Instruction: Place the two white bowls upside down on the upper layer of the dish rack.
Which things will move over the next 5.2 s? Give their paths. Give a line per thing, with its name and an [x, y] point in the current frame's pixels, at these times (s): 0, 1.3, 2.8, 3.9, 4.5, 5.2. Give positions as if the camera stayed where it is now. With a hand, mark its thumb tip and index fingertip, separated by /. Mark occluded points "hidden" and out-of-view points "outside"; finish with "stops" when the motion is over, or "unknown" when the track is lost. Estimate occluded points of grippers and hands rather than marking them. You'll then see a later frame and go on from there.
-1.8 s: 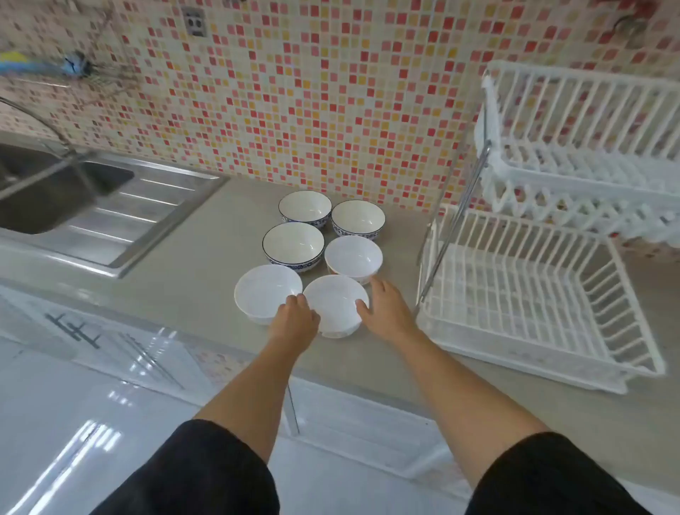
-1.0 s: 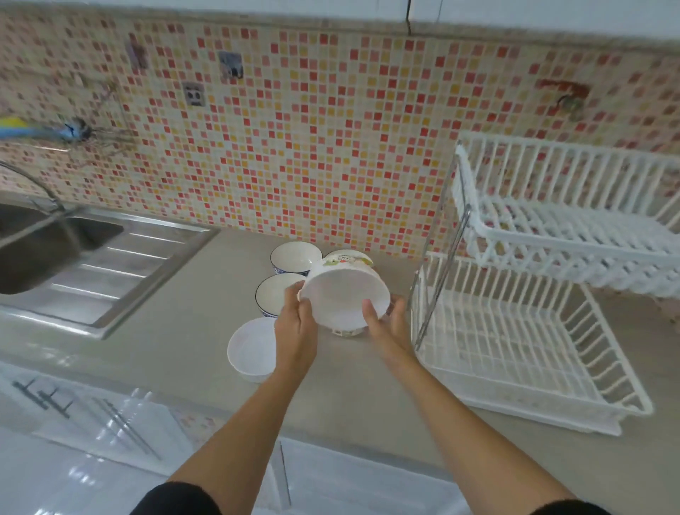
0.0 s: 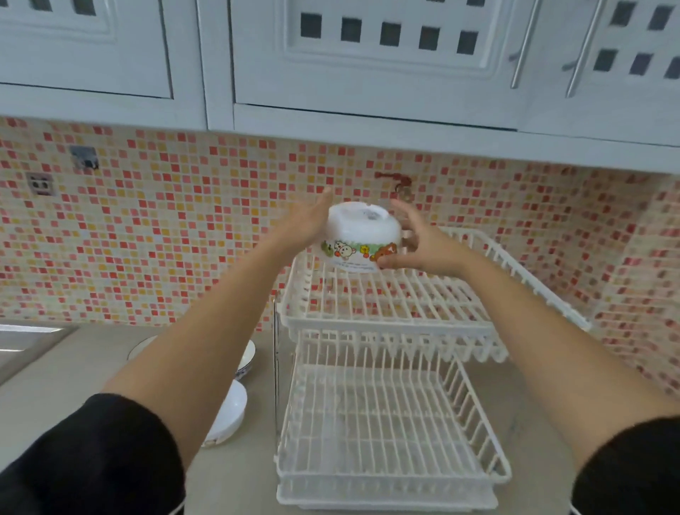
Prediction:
white cartoon bowl with green band: [359, 237] [359, 280] hidden [353, 286] [353, 286] hidden
white bowl with cartoon animals: hidden hidden [74, 499] [296, 187] [363, 255] [360, 275]
left hand: [332, 184]/[329, 215] [336, 222]/[319, 216] [40, 490]/[32, 483] [265, 171]/[268, 189] [353, 211]/[338, 229] [358, 237]/[329, 243]
right hand: [375, 261]/[389, 203] [356, 251]/[373, 226] outside/[122, 497] [320, 202]/[357, 157] [375, 278]/[388, 225] [374, 294]/[383, 247]

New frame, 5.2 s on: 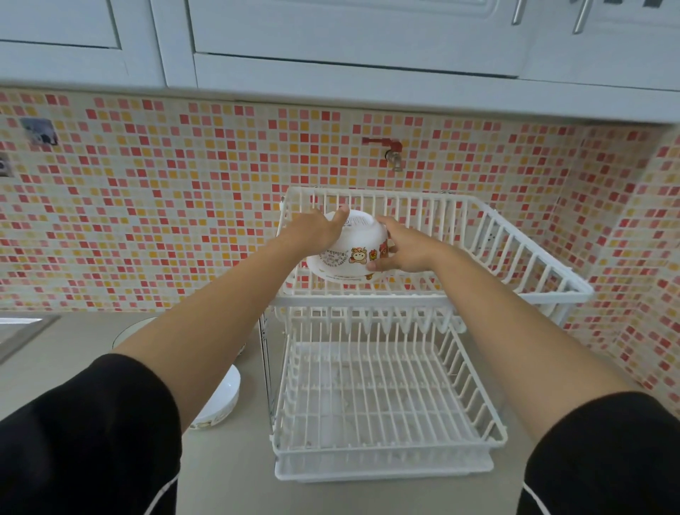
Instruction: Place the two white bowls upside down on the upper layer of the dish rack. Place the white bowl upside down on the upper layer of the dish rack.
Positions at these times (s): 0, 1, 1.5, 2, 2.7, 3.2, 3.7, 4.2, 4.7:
white bowl with cartoon animals: [348, 247] [331, 247] stops
white cartoon bowl with base label: [218, 398] [218, 398] [210, 391] [216, 383] [188, 213] [352, 199] [354, 240] [351, 247] [351, 248]
left hand: [345, 206]/[314, 215] [124, 269]/[131, 288] [159, 406]/[155, 409] [168, 389]/[162, 390] [116, 216]/[128, 210] [290, 168]/[314, 182] [318, 198]/[322, 218] [328, 209]/[316, 221] [307, 196]/[303, 219]
right hand: [364, 267]/[373, 217] [188, 290]/[210, 273] [216, 398]/[242, 403] [223, 405]/[233, 390] [188, 196]/[204, 203] [384, 201]/[382, 176] [377, 233]/[376, 208] [374, 241]/[374, 210] [379, 214]/[400, 184]

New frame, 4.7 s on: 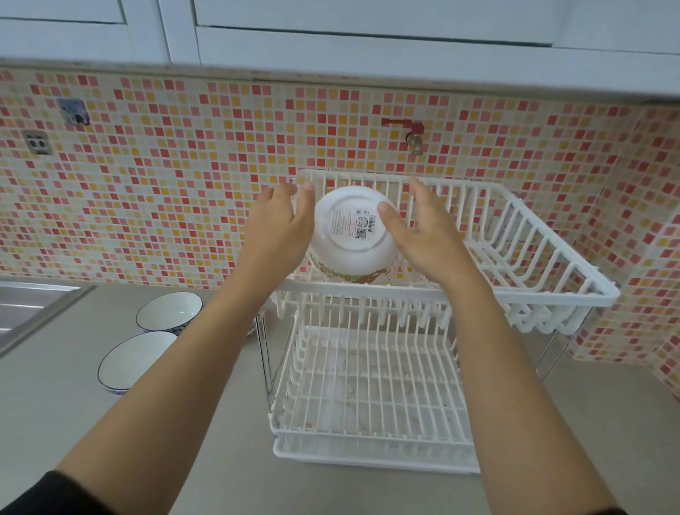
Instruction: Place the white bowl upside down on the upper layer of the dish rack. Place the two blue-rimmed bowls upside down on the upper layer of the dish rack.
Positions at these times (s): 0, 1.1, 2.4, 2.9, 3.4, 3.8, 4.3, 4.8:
blue-rimmed geometric-pattern bowl: [134, 362] [134, 359] [125, 166] [452, 112] [501, 176] [479, 224] [467, 249] [463, 241]
left hand: [304, 178]/[303, 201] [103, 372]/[82, 366] [28, 121]/[85, 131] [400, 41]/[390, 86] [472, 209]/[468, 153] [455, 260]/[462, 191] [443, 278]/[446, 205] [457, 266]/[445, 222]
right hand: [379, 199]/[407, 167] [165, 354]/[200, 351] [189, 136]/[213, 150] [523, 70]/[490, 71] [540, 221]/[518, 151] [510, 270]/[482, 195] [499, 290]/[477, 227] [490, 274]/[481, 221]

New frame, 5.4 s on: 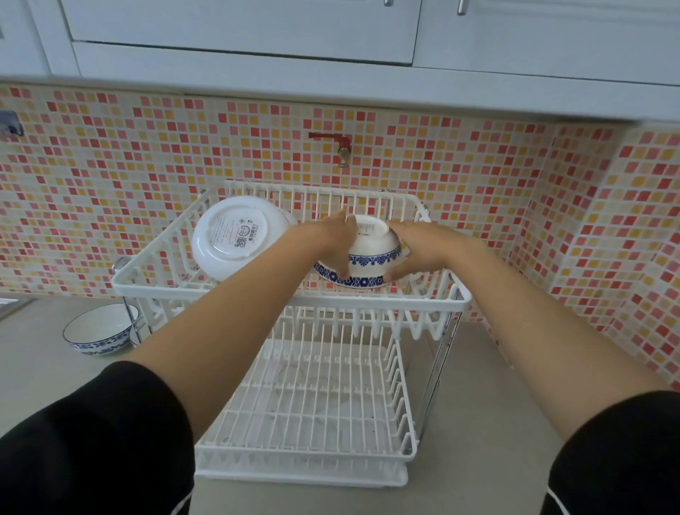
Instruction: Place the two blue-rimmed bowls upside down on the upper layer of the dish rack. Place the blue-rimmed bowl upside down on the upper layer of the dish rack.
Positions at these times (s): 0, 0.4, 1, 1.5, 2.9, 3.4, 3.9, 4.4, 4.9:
blue-rimmed floral bowl: [132, 331] [132, 331] [132, 331] [132, 331] [155, 336] [79, 352] outside outside [365, 178]
left hand: [346, 274]/[353, 211] [318, 207]/[329, 189] [82, 193]/[97, 170] outside/[1, 329] [124, 350]/[124, 347] [18, 369]/[38, 335] outside outside [358, 206]/[336, 152]
right hand: [382, 283]/[382, 232] [383, 245]/[366, 197] [124, 206]/[167, 180] [49, 320]/[99, 296] [163, 357]/[174, 362] [103, 381]/[128, 358] outside/[18, 302] outside/[100, 88] [369, 216]/[400, 130]

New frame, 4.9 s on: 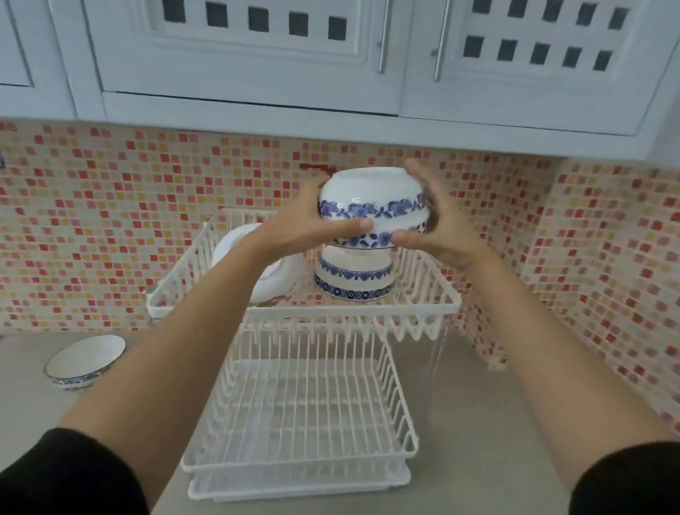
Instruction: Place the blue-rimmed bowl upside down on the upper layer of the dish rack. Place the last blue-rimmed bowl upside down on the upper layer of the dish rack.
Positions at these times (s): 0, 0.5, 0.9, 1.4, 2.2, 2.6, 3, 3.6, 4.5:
blue-rimmed floral bowl: [373, 207] [372, 238] [365, 247] [360, 258] stops
blue-rimmed floral bowl: [85, 361] [85, 361] [85, 361] [85, 361] [85, 361] [85, 361] [85, 361] [85, 361] [71, 359]
left hand: [373, 230]/[345, 186] [375, 262]/[359, 209] [367, 268]/[356, 218] [365, 276]/[350, 230] [273, 209]/[272, 202] [48, 253]/[60, 241] outside [26, 379]/[18, 385] [25, 386]/[26, 384]
right hand: [383, 237]/[398, 169] [382, 270]/[384, 208] [377, 278]/[375, 221] [377, 288]/[370, 239] [314, 221]/[321, 197] [71, 264]/[112, 230] [18, 340]/[59, 311] [89, 360]/[122, 355] [97, 382]/[110, 373]

